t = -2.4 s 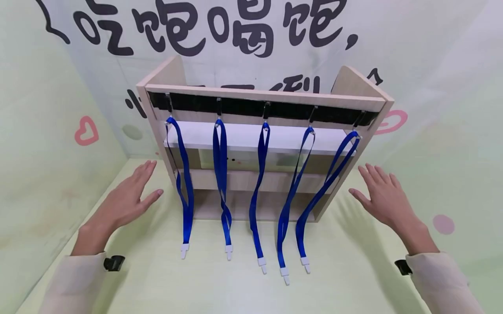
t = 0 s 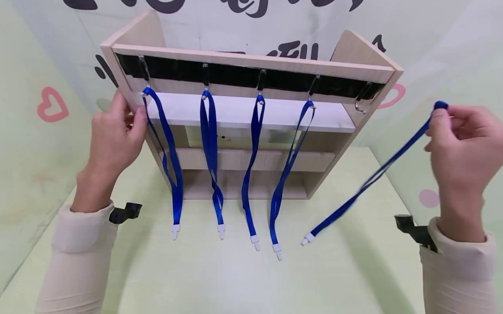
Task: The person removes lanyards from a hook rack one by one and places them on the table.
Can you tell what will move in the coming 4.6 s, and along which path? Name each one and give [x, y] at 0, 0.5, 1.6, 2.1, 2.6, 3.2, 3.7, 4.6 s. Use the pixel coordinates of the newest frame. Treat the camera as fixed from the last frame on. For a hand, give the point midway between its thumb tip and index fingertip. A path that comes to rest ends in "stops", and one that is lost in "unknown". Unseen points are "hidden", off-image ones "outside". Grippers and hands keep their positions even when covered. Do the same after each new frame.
blue lanyard with white clip: [374, 178] [407, 155] [362, 197] [366, 199] [355, 196] [362, 200] stops
right hand: [443, 109] [474, 108] [400, 188] [394, 175] [363, 193] [371, 208] [380, 198] [352, 154]

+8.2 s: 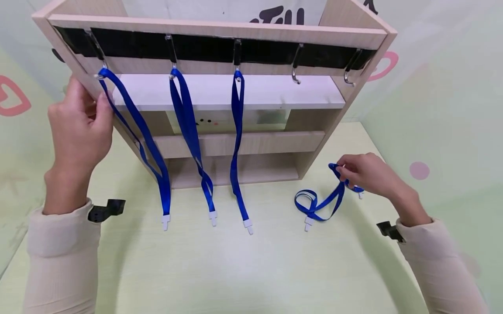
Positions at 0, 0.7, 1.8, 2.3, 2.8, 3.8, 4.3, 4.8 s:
blue lanyard with white clip: [321, 202] [306, 203] [324, 195] stops
blue lanyard with white clip: [237, 150] [237, 150] [237, 150] [237, 150] [237, 150] [237, 150] [240, 151] [262, 152]
right hand: [339, 174] [316, 216] [328, 208] [339, 189] [343, 159] [243, 97] [242, 86] [266, 86]

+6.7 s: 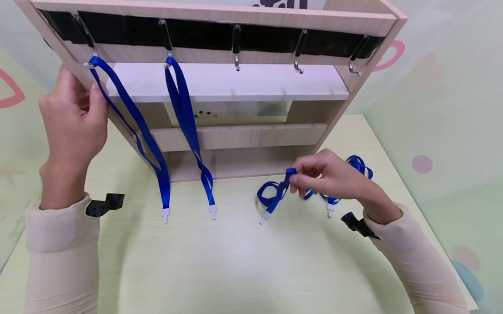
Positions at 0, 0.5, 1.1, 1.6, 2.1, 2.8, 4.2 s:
right hand: [295, 185] [300, 177] [279, 177] [274, 203] [279, 200] [276, 186] [226, 127]

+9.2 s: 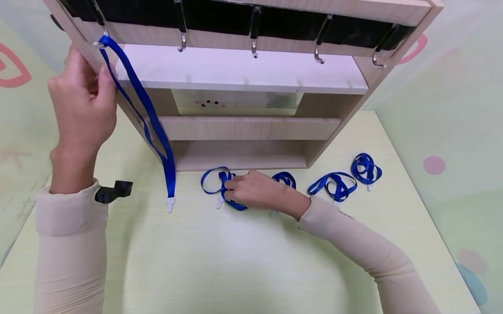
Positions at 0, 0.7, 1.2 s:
right hand: [232, 198] [235, 190] [219, 162]

